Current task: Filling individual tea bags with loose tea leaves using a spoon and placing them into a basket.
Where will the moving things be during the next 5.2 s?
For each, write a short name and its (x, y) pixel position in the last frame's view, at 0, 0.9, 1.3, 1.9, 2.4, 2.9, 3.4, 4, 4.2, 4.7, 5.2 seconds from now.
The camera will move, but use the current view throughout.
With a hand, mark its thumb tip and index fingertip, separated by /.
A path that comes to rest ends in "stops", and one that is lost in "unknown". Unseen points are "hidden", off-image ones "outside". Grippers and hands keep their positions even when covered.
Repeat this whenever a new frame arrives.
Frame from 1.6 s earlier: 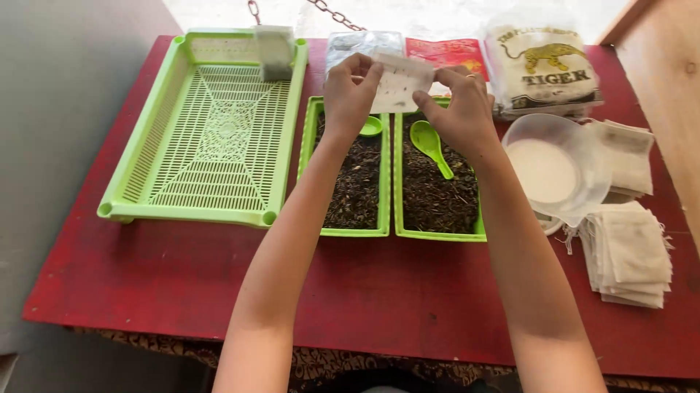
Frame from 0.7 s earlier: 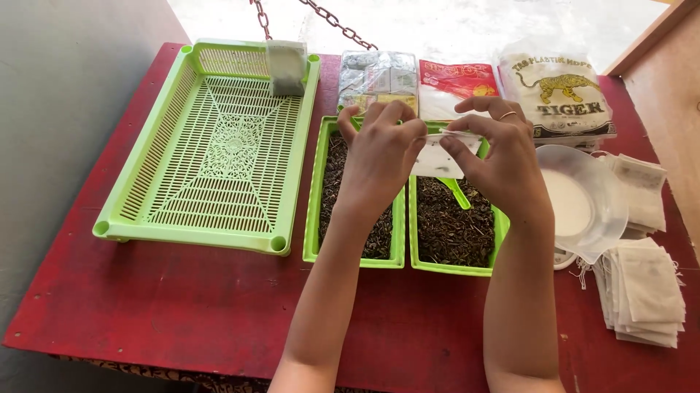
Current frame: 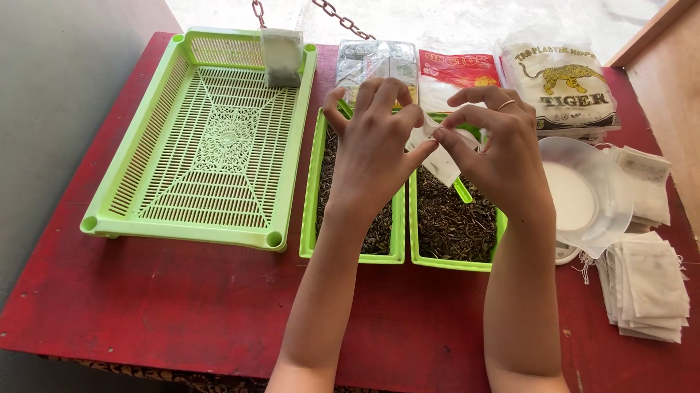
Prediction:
white drawstring tea bag: (440, 153) (421, 149) (431, 158) (433, 146) (442, 146) (431, 146) (435, 143) (431, 142) (431, 146) (438, 146) (434, 133)
left hand: (431, 145)/(414, 131) (411, 134)/(408, 128) (431, 136)/(427, 135) (413, 130)/(410, 126) (437, 148)/(429, 145) (420, 134)/(427, 114) (420, 133)/(415, 138) (421, 128)/(415, 129) (420, 124)/(415, 129) (472, 173)/(437, 81) (433, 158)/(433, 128)
right hand: (435, 132)/(447, 132) (467, 126)/(464, 116) (440, 140)/(438, 127) (459, 126)/(460, 118) (456, 128)/(458, 117) (459, 127)/(462, 117) (433, 163)/(442, 117) (458, 129)/(461, 120) (464, 126)/(463, 117) (470, 119)/(470, 112) (463, 129)/(466, 117)

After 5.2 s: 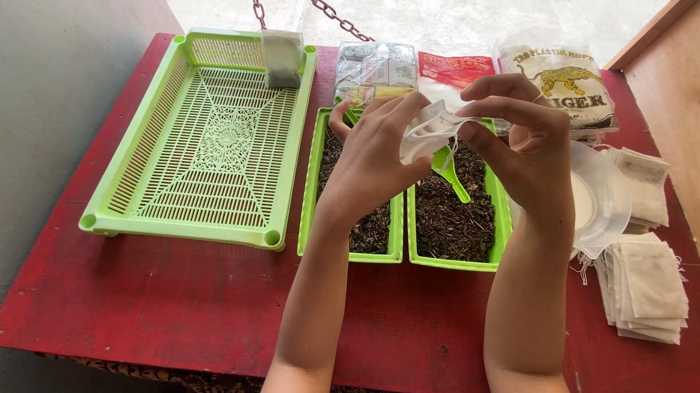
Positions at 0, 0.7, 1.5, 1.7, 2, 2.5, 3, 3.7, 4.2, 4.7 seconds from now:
white drawstring tea bag: (430, 131) (425, 129) (408, 127) (409, 126) (411, 127) (414, 127) (412, 127) (415, 128) (416, 127) (413, 136)
green plastic spoon: (448, 171) (448, 171) (447, 167) (448, 166) (461, 151) (455, 154) (463, 174) (450, 171) (461, 139) (464, 165)
left hand: (429, 156)/(430, 126) (411, 148)/(418, 137) (390, 147)/(392, 123) (389, 145)/(392, 128) (392, 146)/(398, 124) (394, 146)/(402, 126) (391, 147)/(397, 130) (392, 149)/(401, 126) (399, 155)/(403, 125) (398, 154)/(396, 148)
right hand: (459, 126)/(462, 115) (460, 135)/(463, 102) (461, 206)/(473, 205) (464, 198)/(471, 200) (502, 145)/(505, 146) (463, 134)/(473, 127) (485, 158)/(487, 150) (463, 154)/(470, 147) (474, 130)/(480, 122) (477, 143)/(484, 153)

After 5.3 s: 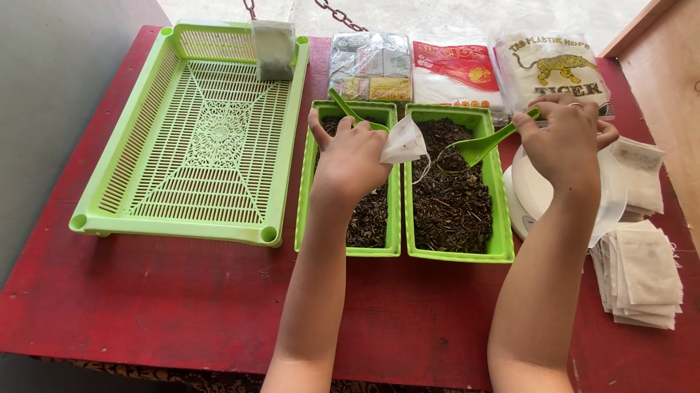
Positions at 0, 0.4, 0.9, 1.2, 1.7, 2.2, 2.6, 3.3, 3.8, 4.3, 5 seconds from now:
white drawstring tea bag: (404, 143) (412, 152) (433, 146) (432, 128) (422, 116) (407, 109) (416, 109) (443, 118) (443, 109) (451, 97) (455, 72)
green plastic spoon: (481, 145) (499, 127) (495, 117) (494, 100) (526, 69) (458, 161) (454, 169) stops
left hand: (380, 157)/(382, 157) (383, 169)/(389, 165) (428, 166)/(416, 161) (442, 146)/(425, 146) (432, 137)/(421, 131) (402, 131)/(392, 118) (409, 130)/(402, 116) (441, 139)/(429, 124) (426, 107)/(426, 103) (443, 149)/(421, 113) (431, 128)/(427, 112)
right hand: (516, 115)/(525, 116) (551, 98)/(545, 106) (535, 95)/(535, 96) (531, 93)/(525, 95) (600, 78)/(589, 72) (484, 127)/(501, 146) (464, 144)/(476, 141) (481, 95)/(480, 93) (455, 116)/(465, 91) (460, 107)/(462, 100) (445, 126)/(454, 109)

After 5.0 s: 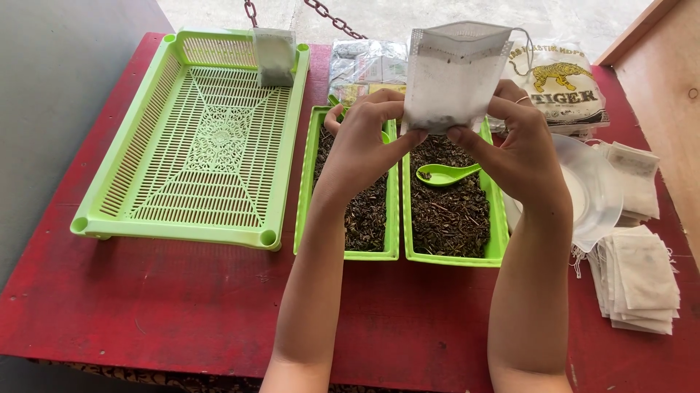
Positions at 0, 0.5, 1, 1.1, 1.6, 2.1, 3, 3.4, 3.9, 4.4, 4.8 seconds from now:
white drawstring tea bag: (452, 80) (448, 78) (454, 80) (459, 83) (451, 102) (457, 101) (459, 98) (457, 114) (453, 100) (462, 99) (465, 104)
left hand: (428, 134)/(425, 118) (440, 136)/(439, 127) (440, 132)/(439, 122) (437, 135)/(434, 135) (446, 148)/(433, 142) (449, 136)/(434, 148) (453, 159)/(423, 159) (444, 161)/(445, 149) (447, 138)/(444, 145) (446, 129)/(437, 126) (446, 137)/(421, 132)
right hand: (442, 132)/(451, 115) (444, 123)/(456, 112) (450, 132)/(459, 116) (459, 133)/(460, 111) (459, 136)/(455, 109) (461, 127)/(459, 120) (463, 127)/(474, 128) (447, 141)/(450, 118) (460, 128)/(461, 121) (454, 134)/(461, 120) (464, 127)/(458, 110)

